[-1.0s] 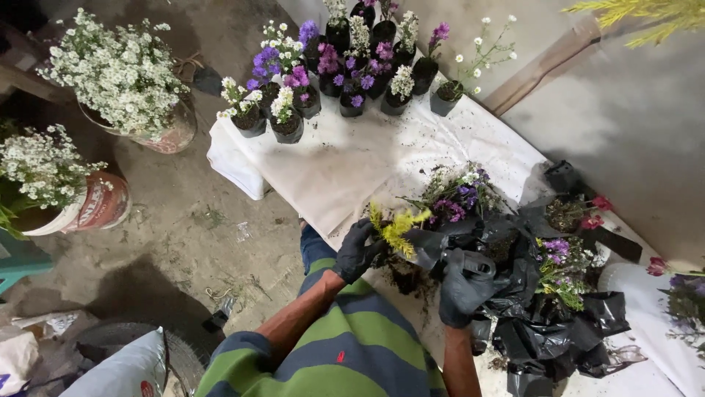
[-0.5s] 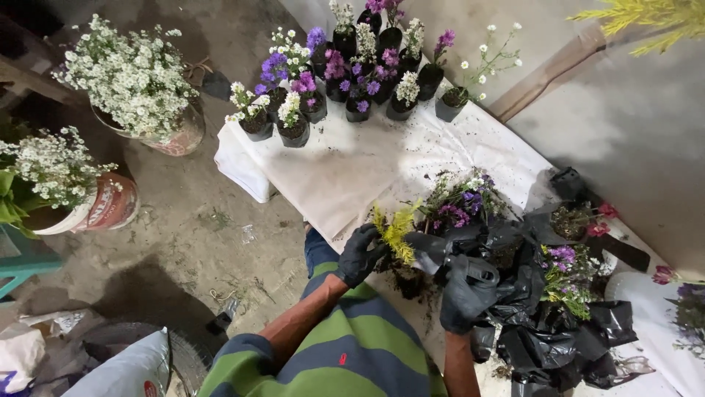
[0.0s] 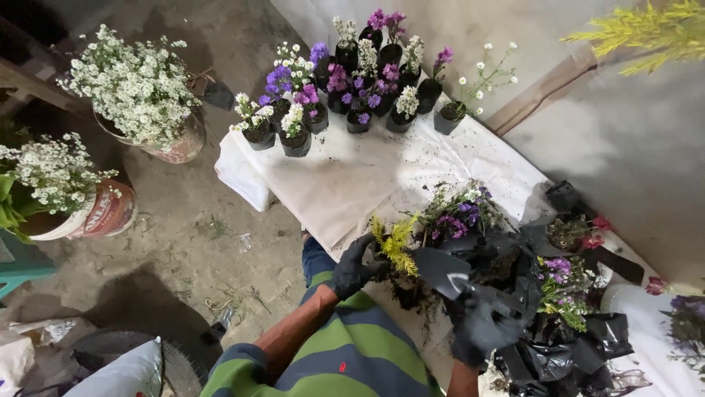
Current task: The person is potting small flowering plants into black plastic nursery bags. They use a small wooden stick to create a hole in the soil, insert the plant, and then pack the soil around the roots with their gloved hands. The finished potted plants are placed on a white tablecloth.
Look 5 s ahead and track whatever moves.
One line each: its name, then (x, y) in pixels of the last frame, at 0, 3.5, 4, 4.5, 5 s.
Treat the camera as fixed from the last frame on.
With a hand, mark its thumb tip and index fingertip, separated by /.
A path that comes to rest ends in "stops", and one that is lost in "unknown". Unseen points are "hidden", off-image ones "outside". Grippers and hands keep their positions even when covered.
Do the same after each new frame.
yellow foliage plant in black nursery bag: (393, 251) (336, 126) (345, 125) stops
black garden trowel: (452, 279) (453, 305) (524, 344) (514, 310) (508, 302)
left hand: (385, 264)/(375, 238) (346, 142)/(328, 128) (378, 205)/(366, 180) (421, 264)/(423, 233) (421, 273)/(432, 253)
right hand: (525, 321)/(520, 316) (501, 328)/(522, 345) (570, 382)/(565, 395) (531, 328)/(543, 334) (517, 317)/(535, 313)

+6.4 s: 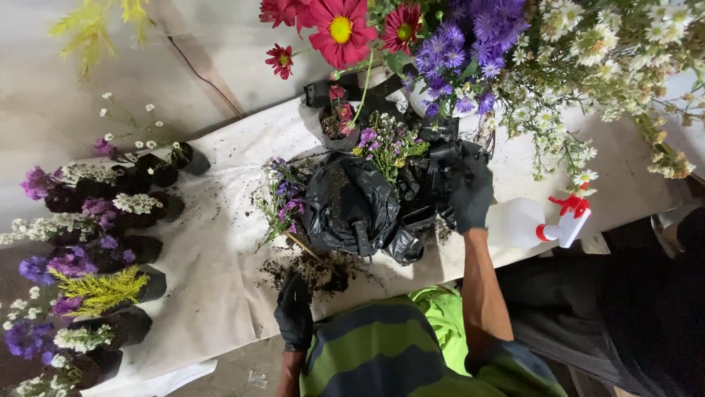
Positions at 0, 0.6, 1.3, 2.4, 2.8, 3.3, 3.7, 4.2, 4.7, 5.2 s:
small black nursery bag: (446, 176) (410, 185) (298, 292) (309, 288) (308, 292) (303, 295) (297, 298) (297, 296) (300, 291) (292, 295)
left hand: (303, 294)/(297, 277) (313, 283)/(312, 269) (313, 283)/(305, 273) (319, 290)/(306, 271) (324, 295)/(312, 273) (323, 297)/(318, 284) (319, 295)/(313, 286) (309, 288)/(302, 280) (305, 288)/(298, 276) (303, 288)/(302, 280)
right hand: (457, 168)/(456, 157) (419, 207)/(411, 200) (324, 289)/(314, 286) (309, 274)/(313, 258) (309, 275)/(310, 260) (307, 275)/(306, 261) (319, 291)/(308, 286) (322, 288)/(326, 280) (326, 286)/(319, 282) (325, 288)/(311, 285)

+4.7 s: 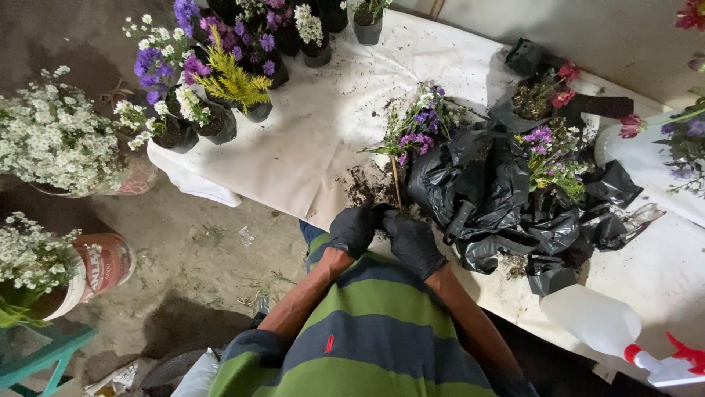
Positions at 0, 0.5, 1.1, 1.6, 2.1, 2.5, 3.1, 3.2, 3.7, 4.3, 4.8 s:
black garden trowel: (468, 195) (468, 195) (465, 204) (480, 198) (503, 198) (494, 194) (485, 194) (491, 198) (486, 210) (502, 209) (484, 210)
small black nursery bag: (382, 217) (379, 217) (384, 219) (419, 221) (436, 229) stops
large black plastic bag of soil: (468, 179) (468, 179) (468, 179) (468, 179) (483, 183) (470, 183) (467, 180) (466, 181) (467, 182) (473, 187) (486, 183)
left hand: (375, 216)/(374, 201) (377, 215)/(376, 206) (384, 213)/(370, 200) (418, 220)/(410, 184) (475, 188)/(444, 141) (448, 174)/(437, 149) (444, 161)/(440, 141) (436, 160)/(436, 143) (437, 170)/(427, 151) (438, 182)/(434, 159) (461, 171)/(455, 142)
right hand: (387, 227)/(382, 219) (391, 229)/(379, 217) (441, 239)/(449, 215) (481, 211)/(495, 199) (525, 201)/(539, 205) (505, 201)/(515, 199) (487, 206)/(496, 199) (500, 210)/(507, 203) (506, 223)/(513, 224) (527, 221)/(524, 230) (513, 218)/(510, 227)

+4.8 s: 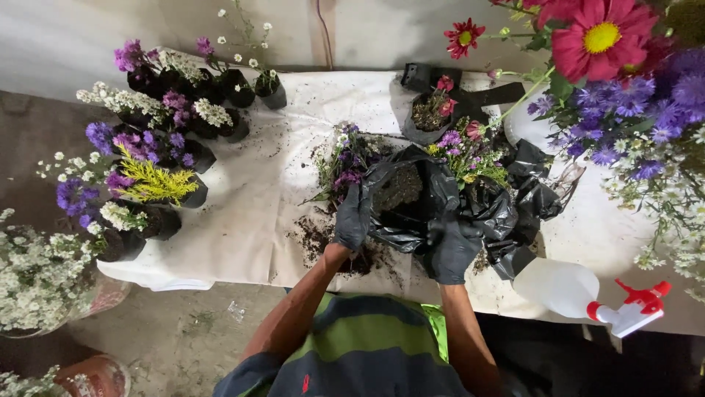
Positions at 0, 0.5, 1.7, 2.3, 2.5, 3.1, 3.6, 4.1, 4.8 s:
black garden trowel: (427, 217) (431, 211) (438, 217) (424, 206) (408, 198) (426, 222) (414, 215) (421, 219) (371, 248)
small black nursery bag: (356, 262) (356, 262) (334, 255) (335, 254) (337, 253) (339, 252) (336, 254) stops
left hand: (385, 193)/(372, 169) (371, 199)/(363, 187) (337, 254)/(334, 243) (343, 255)/(341, 242) (338, 249)/(337, 234) (330, 247)/(329, 240) (322, 236)/(321, 243) (318, 250)/(324, 250) (334, 247)/(330, 242)
right hand: (451, 218)/(450, 227) (449, 210)/(452, 219) (448, 220)/(459, 221) (429, 210)/(435, 211) (418, 202)/(422, 209) (444, 220)/(449, 222) (423, 211)/(424, 211) (480, 240)/(467, 245) (395, 251)/(402, 252)

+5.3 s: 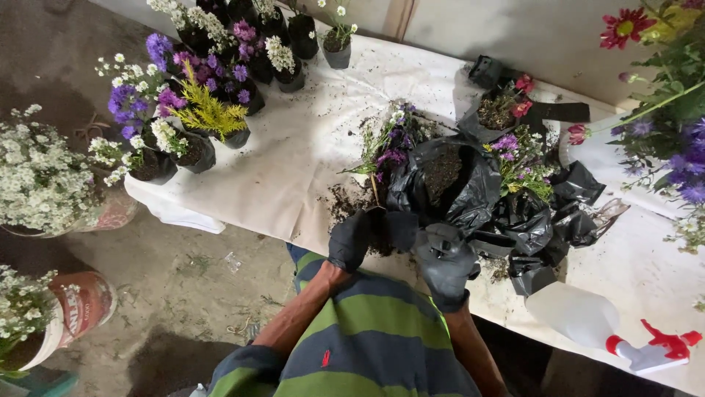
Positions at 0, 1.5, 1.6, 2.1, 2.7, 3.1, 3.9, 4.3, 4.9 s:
black garden trowel: (408, 232) (471, 211) (472, 214) (472, 203) (465, 205) (480, 217) (467, 201) (469, 219) (416, 238)
left hand: (367, 225)/(364, 214) (386, 222)/(383, 217) (385, 224)/(382, 220) (381, 221)/(374, 215) (386, 223)/(382, 215) (380, 220)/(375, 214) (381, 219)/(378, 215) (369, 222)/(355, 229) (371, 225)/(361, 230)
right hand: (427, 230)/(429, 240) (486, 212)/(491, 218) (491, 226)/(500, 226) (456, 195)/(468, 191) (477, 211)/(484, 215) (494, 225)/(498, 231) (488, 215)/(494, 216) (511, 242)/(509, 241) (453, 251)/(455, 259)

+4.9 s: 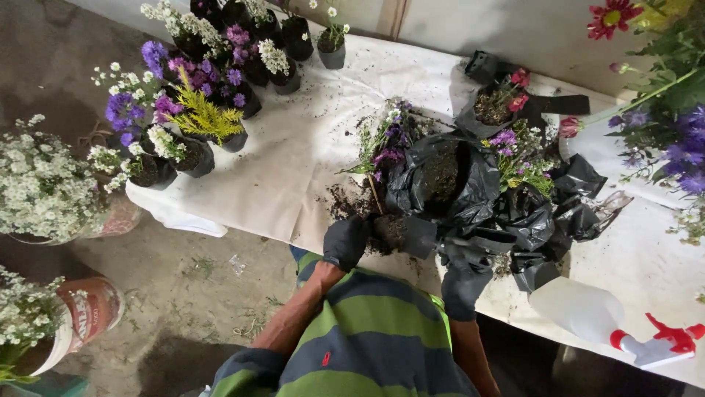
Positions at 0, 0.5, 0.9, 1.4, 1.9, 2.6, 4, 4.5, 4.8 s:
black garden trowel: (416, 236) (407, 232) (404, 233) (393, 232) (390, 233) (392, 233) (478, 197) (468, 206) (470, 211)
left hand: (371, 224)/(362, 230) (371, 226)/(365, 229) (374, 224)/(359, 215) (377, 223)/(375, 217) (377, 226)/(373, 219) (374, 228)/(369, 212) (381, 220)/(380, 206) (388, 225)/(391, 223) (383, 222)/(391, 213)
right hand: (454, 248)/(456, 256) (426, 235)/(431, 243) (419, 239)/(424, 243) (415, 234)/(418, 242) (407, 242)/(417, 247) (407, 236)/(406, 242) (495, 205)/(505, 212) (485, 210)/(494, 210) (483, 216)/(490, 219)

